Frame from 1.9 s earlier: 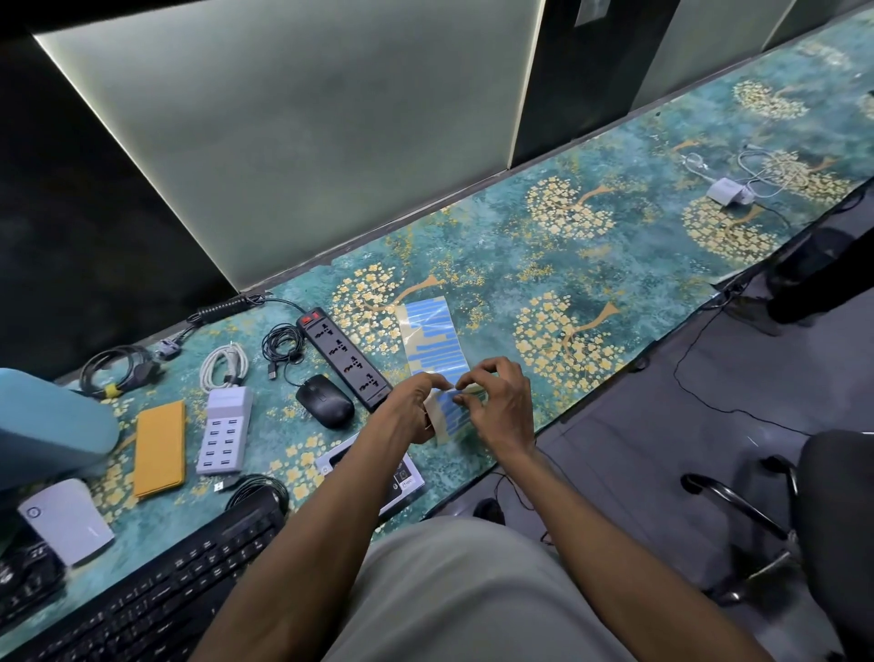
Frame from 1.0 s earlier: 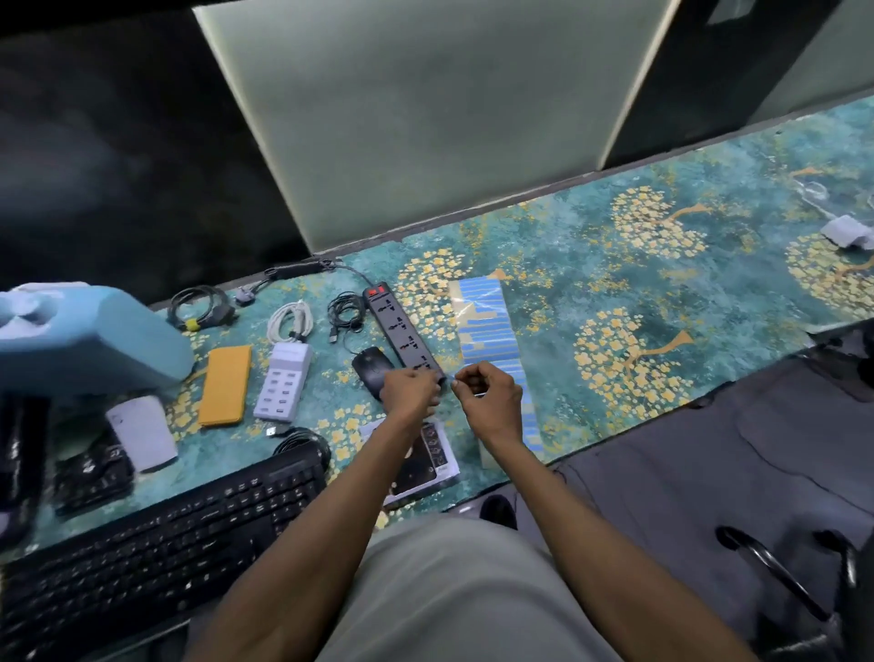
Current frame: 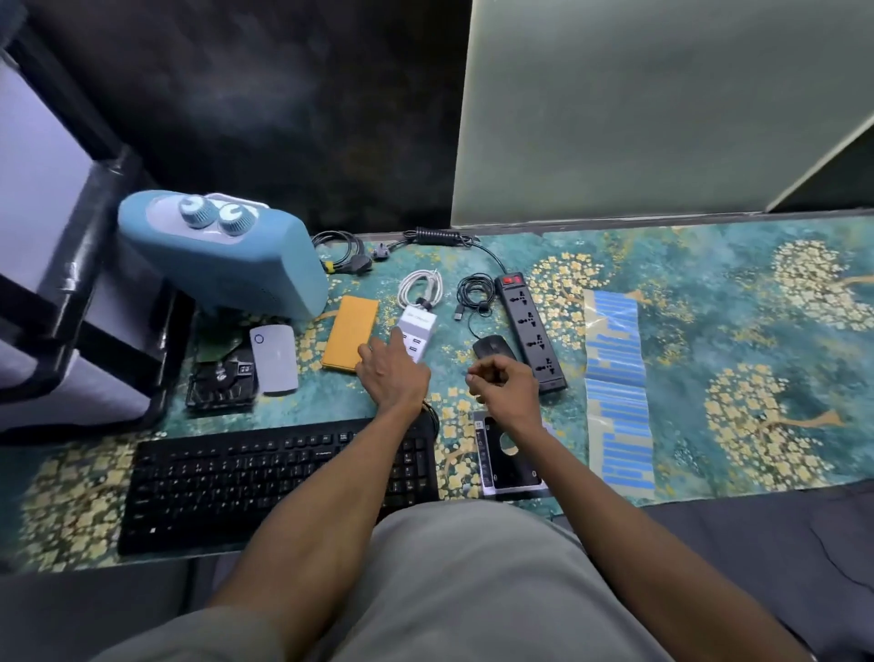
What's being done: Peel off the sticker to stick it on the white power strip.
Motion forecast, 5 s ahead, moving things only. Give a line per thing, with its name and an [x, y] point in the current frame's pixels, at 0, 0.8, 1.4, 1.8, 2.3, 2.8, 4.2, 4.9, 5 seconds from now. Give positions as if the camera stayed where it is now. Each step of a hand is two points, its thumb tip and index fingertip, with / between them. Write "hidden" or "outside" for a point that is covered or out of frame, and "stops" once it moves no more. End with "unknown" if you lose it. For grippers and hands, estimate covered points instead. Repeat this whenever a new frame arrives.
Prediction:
white USB power strip: [411, 338] [446, 355] [446, 362] [441, 347] [428, 347] [436, 350] stops
left hand: [421, 363]/[395, 333] [444, 360]/[449, 367] [436, 372]/[445, 375] [458, 376]/[429, 347] [450, 380]/[410, 356] [474, 366]/[422, 366] [603, 429]/[603, 426] [611, 415]/[597, 418] [605, 410]/[593, 417]
right hand: [470, 378]/[472, 375] [455, 372]/[459, 369] [446, 389]/[465, 391] [475, 396]/[456, 369] [502, 397]/[482, 373] [528, 404]/[516, 388] [607, 432]/[624, 427] [606, 432]/[630, 440] [603, 426]/[626, 434]

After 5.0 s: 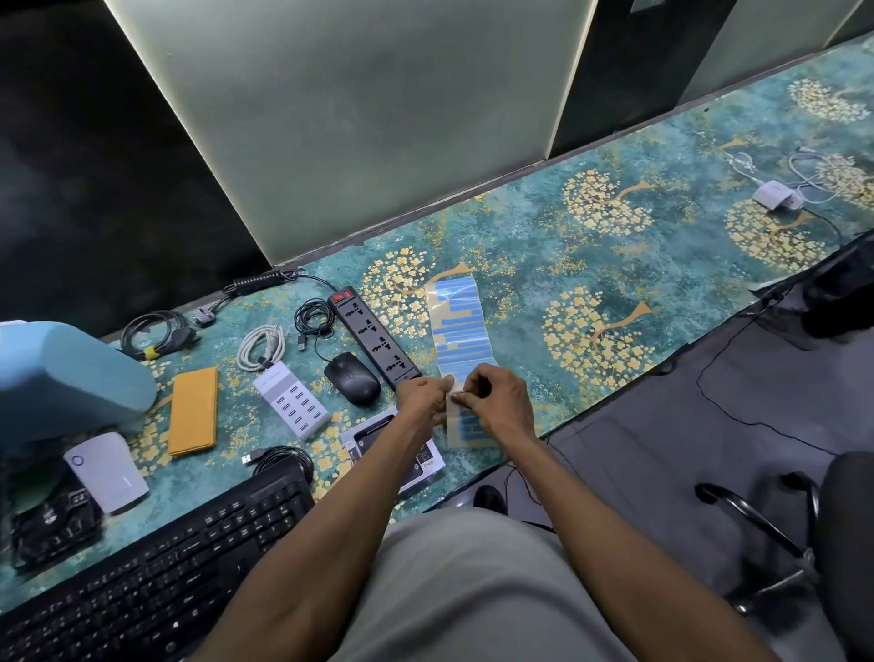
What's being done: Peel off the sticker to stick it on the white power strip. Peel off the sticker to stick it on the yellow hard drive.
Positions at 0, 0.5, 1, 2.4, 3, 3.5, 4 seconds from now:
yellow hard drive: [193, 410] [193, 410] [193, 410] [212, 424] [199, 423] [199, 414] [202, 423]
small blue sticker: [452, 394] [352, 406] [255, 428] hidden hidden hidden hidden
left hand: [456, 381]/[447, 392] [325, 399]/[334, 402] [201, 443]/[202, 438] [173, 445]/[212, 430] [193, 430]/[178, 432] [223, 425]/[175, 420] [311, 405]/[314, 403]
right hand: [452, 397]/[471, 396] [359, 408]/[358, 406] [260, 429]/[255, 431] [186, 453]/[210, 436] [223, 441]/[235, 439] [250, 430]/[257, 430] [346, 411]/[354, 414]

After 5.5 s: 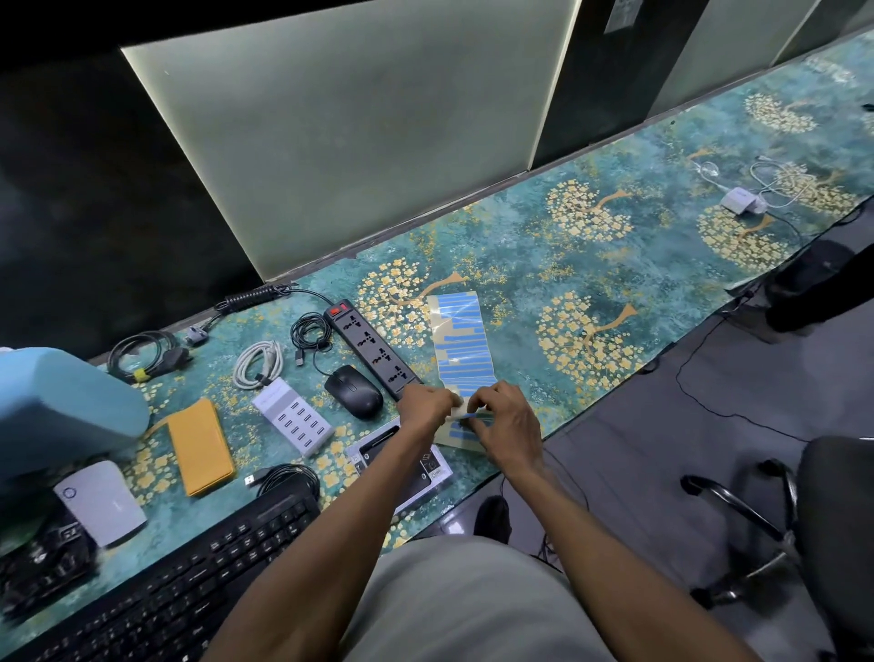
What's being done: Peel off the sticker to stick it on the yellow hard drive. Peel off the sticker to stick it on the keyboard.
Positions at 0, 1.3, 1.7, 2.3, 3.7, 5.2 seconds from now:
black keyboard: [164, 587] [174, 622] [169, 623] [106, 623] [119, 565] [124, 642]
small blue sticker: [462, 416] [302, 485] [271, 486] hidden [174, 502] hidden
left hand: [459, 402]/[456, 409] [303, 535]/[249, 543] [292, 630]/[229, 514] [215, 582]/[213, 551] [149, 508]/[138, 487] outside
right hand: [466, 423]/[473, 412] [312, 484]/[304, 488] [280, 487]/[274, 488] [339, 499]/[331, 501] [189, 503]/[214, 495] [304, 492]/[288, 508]

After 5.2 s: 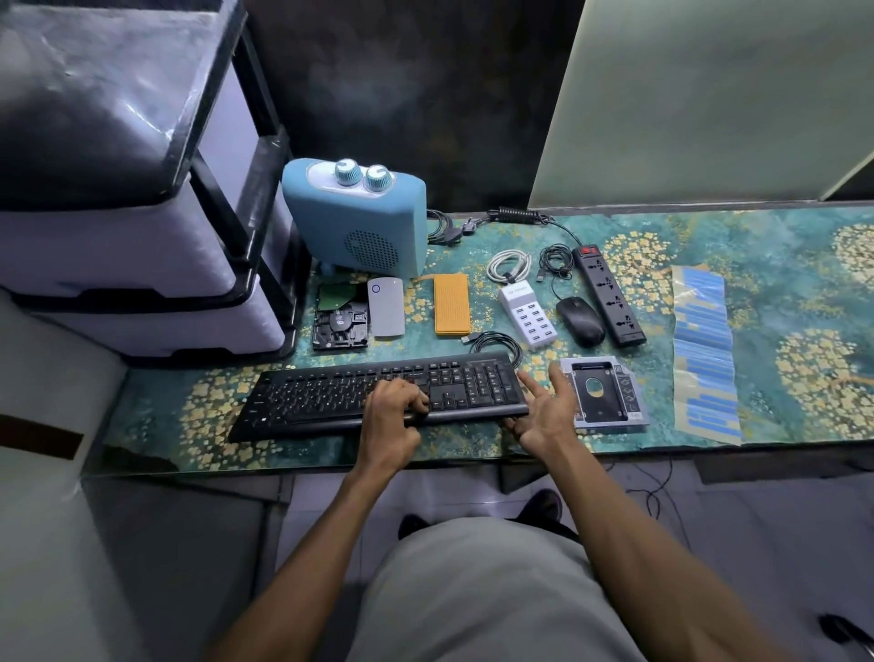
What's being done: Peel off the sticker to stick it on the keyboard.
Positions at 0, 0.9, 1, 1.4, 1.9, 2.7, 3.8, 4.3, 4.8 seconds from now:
sheet of blue stickers: [705, 351] [705, 351] [705, 351] [705, 351] [705, 351] [711, 350] [719, 359] [688, 346] [686, 333]
left hand: [401, 432]/[425, 414] [430, 429]/[441, 412] [452, 412]/[459, 396] [558, 393]/[566, 381] [693, 402]/[679, 379] [682, 406]/[682, 393] [713, 410]/[683, 407] [694, 387]/[677, 385] [681, 375]/[676, 373]
right hand: [547, 361]/[512, 373] [507, 395]/[513, 411] [524, 393]/[526, 408] [614, 386]/[610, 394] [721, 411]/[753, 409] [711, 428]/[744, 427] [735, 420]/[773, 411] [732, 402]/[739, 393] [713, 390]/[726, 388]

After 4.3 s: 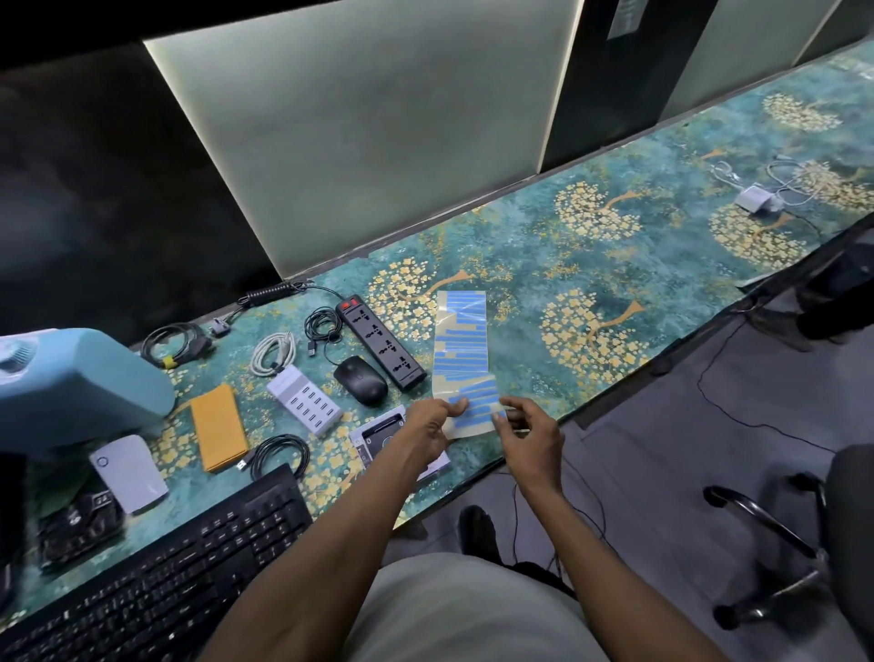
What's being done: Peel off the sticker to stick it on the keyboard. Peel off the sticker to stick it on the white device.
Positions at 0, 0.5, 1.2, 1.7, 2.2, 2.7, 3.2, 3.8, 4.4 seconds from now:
flat white device: [128, 472] [128, 472] [128, 472] [128, 472] [128, 472] [128, 472] [125, 470] [151, 466] [155, 473]
small blue sticker: hidden hidden hidden [462, 381] [325, 445] [221, 480] [190, 471] [156, 485] [175, 480]
left hand: [472, 406]/[464, 405] [456, 400]/[455, 397] [473, 392]/[458, 393] [452, 395]/[453, 401] [302, 474]/[310, 470] [167, 513]/[164, 506] [126, 479]/[99, 477] [143, 470]/[137, 473] [142, 483]/[143, 472]
right hand: [495, 414]/[499, 401] [477, 410]/[485, 403] [496, 396]/[497, 392] [466, 379]/[467, 378] [328, 447]/[325, 441] [222, 479]/[217, 480] [189, 472]/[184, 473] [150, 487]/[165, 471] [174, 488]/[183, 478]

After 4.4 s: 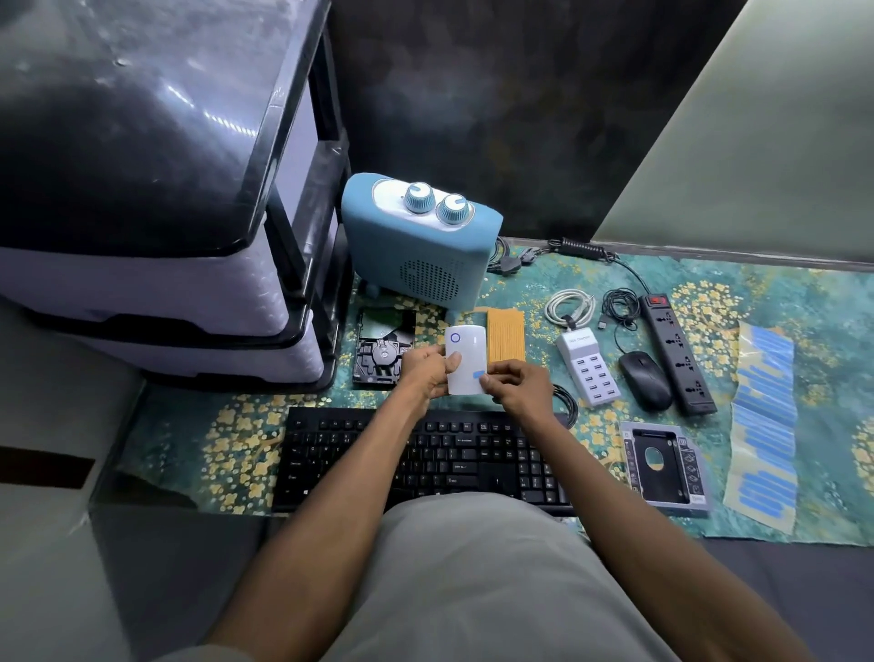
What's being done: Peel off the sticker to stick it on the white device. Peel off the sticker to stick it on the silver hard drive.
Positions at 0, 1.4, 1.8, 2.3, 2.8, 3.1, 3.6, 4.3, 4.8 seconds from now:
flat white device: [466, 359] [453, 372] stops
small blue sticker: [479, 374] [479, 392] [479, 392] [479, 392] [479, 392] [479, 392] [479, 392] hidden hidden
small blue sticker: hidden hidden hidden hidden hidden [799, 450] [654, 425] [475, 364] [451, 346]
left hand: [460, 362]/[457, 352] [699, 432]/[703, 434] [751, 462]/[757, 459] [769, 453]/[764, 456] [768, 435]/[766, 447] [760, 433]/[754, 449] [634, 406]/[641, 420] [425, 371]/[408, 355] [417, 363]/[380, 326]
right hand: [482, 381]/[489, 377] [749, 422]/[743, 428] [791, 471]/[808, 478] [773, 475]/[780, 455] [784, 468]/[796, 463] [799, 452]/[809, 455] [652, 432]/[654, 422] [475, 366]/[475, 363] [453, 347]/[454, 347]

